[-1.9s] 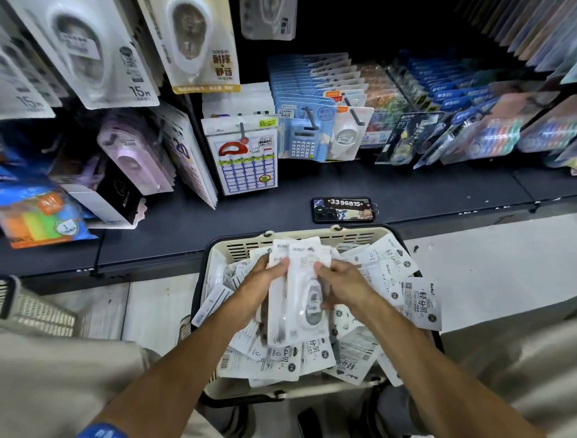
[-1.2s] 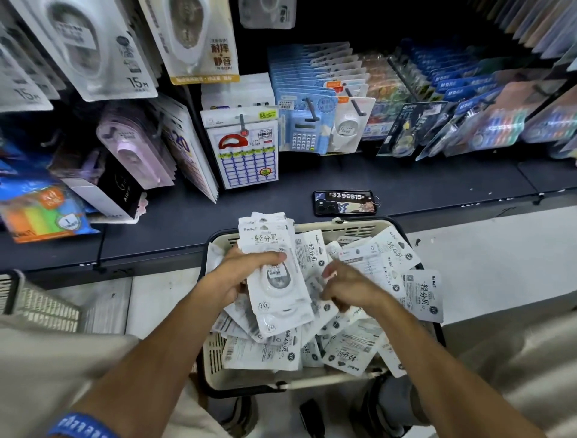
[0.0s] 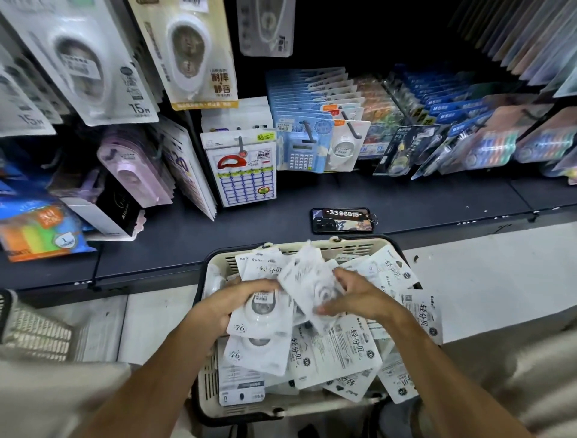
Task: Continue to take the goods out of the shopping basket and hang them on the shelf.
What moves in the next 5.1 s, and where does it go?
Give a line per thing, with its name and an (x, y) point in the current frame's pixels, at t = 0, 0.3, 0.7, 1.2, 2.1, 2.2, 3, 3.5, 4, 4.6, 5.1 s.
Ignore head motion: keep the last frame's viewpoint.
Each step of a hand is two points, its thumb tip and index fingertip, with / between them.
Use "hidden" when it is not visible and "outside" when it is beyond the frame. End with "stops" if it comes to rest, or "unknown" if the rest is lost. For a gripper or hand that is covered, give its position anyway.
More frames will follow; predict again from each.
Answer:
white correction tape pack: (311, 284) (345, 260) (333, 231) (266, 226) (272, 162) (270, 108) (320, 18) (321, 46) (321, 65) (308, 41) (298, 53)
white correction tape pack: (258, 348) (272, 334) (289, 323) (340, 285) (333, 101) (350, 79) (410, 29) outside hidden hidden hidden
left hand: (285, 295)/(281, 289) (280, 263)/(288, 274) (286, 244)/(294, 243) (285, 217)/(262, 193) (303, 196)/(280, 141) (301, 156)/(272, 102) (335, 91)/(319, 35) (344, 92)/(336, 59) (346, 92)/(305, 53) (326, 79)/(304, 40) (320, 74)/(295, 42)
right hand: (316, 313)/(319, 286) (352, 270)/(335, 257) (332, 234)/(319, 228) (335, 273)/(327, 277) (340, 132)/(318, 135) (360, 91)/(338, 95) (437, 12)/(430, 26) (366, 45)/(332, 27) (412, 36)/(393, 8) (483, 8)/(474, 20) (435, 74)/(425, 20)

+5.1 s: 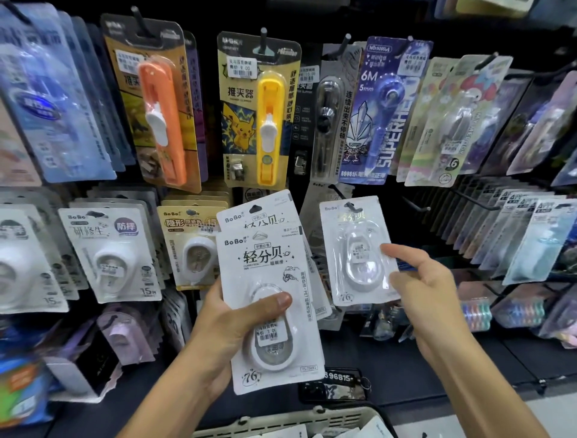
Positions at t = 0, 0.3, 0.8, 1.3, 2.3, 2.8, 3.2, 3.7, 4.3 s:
white correction tape pack: (270, 309) (275, 312) (269, 326) (247, 292) (289, 282) (374, 269) (365, 251) (334, 193) hidden
white correction tape pack: (359, 251) (324, 213) (324, 213) (324, 213) hidden hidden hidden hidden hidden
white correction tape pack: (260, 213) (268, 219) (306, 253) (372, 266) (315, 220) (315, 220) (315, 220) hidden hidden
white correction tape pack: hidden hidden hidden hidden (241, 275) (248, 266) (244, 267) (315, 255) (330, 234)
left hand: (288, 316)/(276, 270) (294, 325)/(285, 280) (293, 330)/(293, 292) (261, 285)/(255, 259) (268, 284)/(263, 255) (249, 268)/(244, 241) (244, 265)/(241, 239) (259, 258)/(258, 254) (241, 281)/(226, 234)
right hand: (390, 283)/(375, 247) (334, 266)/(341, 222) (333, 286)/(318, 278) (406, 276)/(392, 265) (296, 303)/(298, 288) (388, 275)/(380, 268) (390, 270)/(406, 254) (313, 301)/(313, 287) (363, 288)/(376, 268)

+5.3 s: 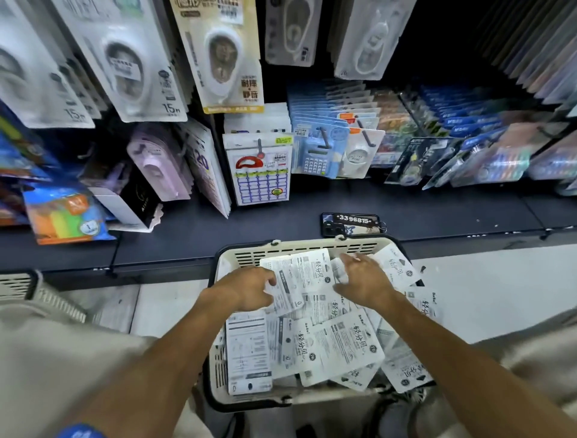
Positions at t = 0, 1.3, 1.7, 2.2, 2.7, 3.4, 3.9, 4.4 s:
white correction tape pack: (281, 284) (281, 253) (261, 270) (254, 263) (278, 257) (263, 226) (269, 273) (259, 278)
white correction tape pack: (314, 275) (296, 298) (312, 329) (339, 288) (279, 263) (265, 224) (272, 276) (263, 278)
white correction tape pack: hidden hidden hidden hidden hidden (318, 267) (291, 248) (280, 244)
left hand: (270, 296)/(273, 283) (285, 240)/(283, 238) (258, 252)/(260, 248) (247, 243)/(251, 241) (287, 250)/(284, 241) (268, 244)/(258, 225) (280, 250)/(282, 235) (281, 254)/(261, 241)
right hand: (335, 286)/(340, 256) (313, 221)/(300, 201) (323, 310)/(319, 278) (348, 297)/(348, 282) (295, 257)/(292, 276) (323, 251)/(328, 253) (294, 258)/(302, 235) (332, 288)/(341, 275)

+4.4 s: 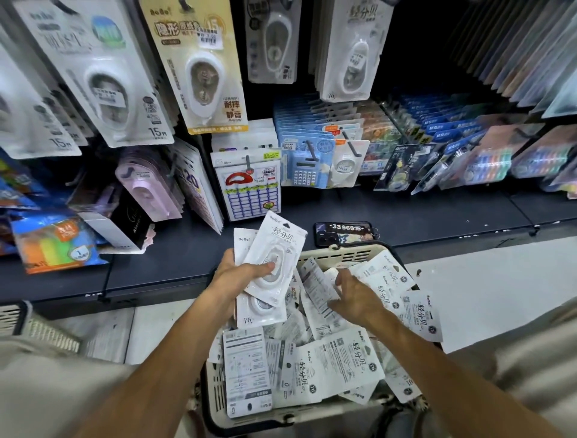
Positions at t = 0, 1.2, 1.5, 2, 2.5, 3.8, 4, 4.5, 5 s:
white correction tape pack: (254, 294) (268, 287) (273, 241) (266, 282) (261, 319) hidden hidden hidden hidden
white correction tape pack: (259, 294) (272, 288) hidden hidden hidden hidden hidden hidden hidden
white correction tape pack: (274, 258) (294, 255) (298, 255) (296, 307) (291, 265) hidden hidden hidden outside
white correction tape pack: hidden hidden hidden hidden hidden (290, 75) (310, 66) (313, 86) (343, 78)
white correction tape pack: (323, 291) (347, 296) (334, 284) (318, 331) (295, 309) (423, 37) (404, 30) outside outside
left hand: (275, 268)/(255, 255) (290, 263)/(269, 251) (296, 273)/(277, 251) (297, 327)/(273, 285) (277, 297)/(271, 287) (287, 93)/(268, 41) (298, 96)/(288, 35) (322, 113)/(292, 65) (318, 88)/(293, 52)
right hand: (329, 298)/(338, 285) (362, 290)/(367, 283) (335, 266)/(337, 273) (327, 336)/(311, 300) (311, 322)/(309, 302) (432, 71)/(429, 59) (423, 62)/(438, 50) (367, 79)/(359, 81) (348, 106)/(356, 88)

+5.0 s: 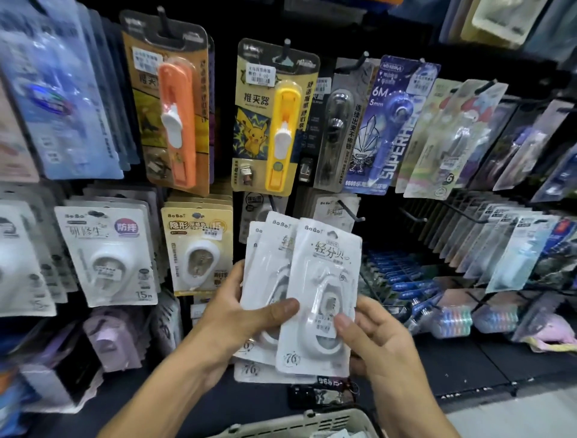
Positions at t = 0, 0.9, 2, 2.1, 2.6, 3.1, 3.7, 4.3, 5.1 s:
white correction tape pack: hidden hidden hidden hidden (242, 247) (249, 269) (255, 268) (286, 275) (329, 230)
white correction tape pack: hidden hidden (272, 293) (273, 294) (292, 284) (363, 278) (349, 246) (335, 224) hidden
white correction tape pack: (270, 280) (284, 283) (340, 238) (338, 236) (327, 223) (327, 223) (327, 223) hidden hidden
white correction tape pack: (320, 298) (340, 229) hidden hidden hidden hidden hidden hidden hidden
left hand: (299, 319)/(279, 263) (299, 313)/(267, 255) (281, 297)/(260, 254) (279, 296)/(262, 257) (280, 277)/(263, 250) (248, 269)/(242, 245) (257, 265)/(251, 244) (285, 264)/(277, 257) (237, 285)/(225, 230)
right hand: (325, 321)/(331, 296) (339, 277)/(334, 268) (346, 261)/(349, 235) (341, 262)/(345, 234) (302, 311)/(337, 272) (377, 297)/(383, 283) (345, 260)/(347, 241) (298, 303)/(317, 264) (336, 244)/(344, 222)

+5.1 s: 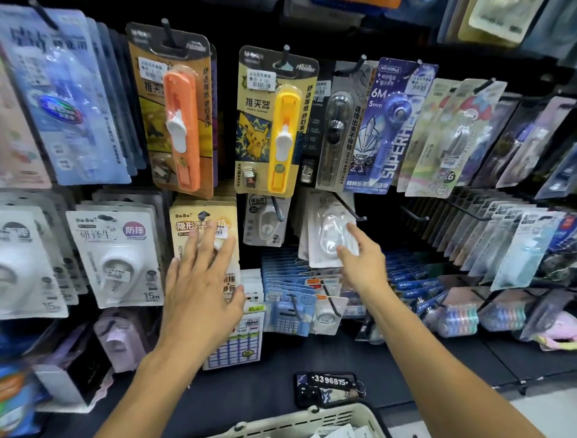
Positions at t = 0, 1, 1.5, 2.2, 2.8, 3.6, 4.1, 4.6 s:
narrow white correction tape pack: hidden outside outside (195, 437) outside outside outside outside
narrow white correction tape pack: hidden outside outside outside (213, 429) (176, 436) outside outside
narrow white correction tape pack: hidden hidden hidden hidden hidden outside outside (201, 414)
left hand: (242, 285)/(230, 232) outside outside/(278, 437) (199, 416)/(202, 424) (221, 370)/(242, 400) (201, 423)/(194, 402) (227, 422)/(232, 437) (211, 425)/(206, 396)
right hand: (339, 243)/(347, 222) outside (275, 427)/(279, 435) outside outside/(234, 415) outside outside/(245, 433) outside

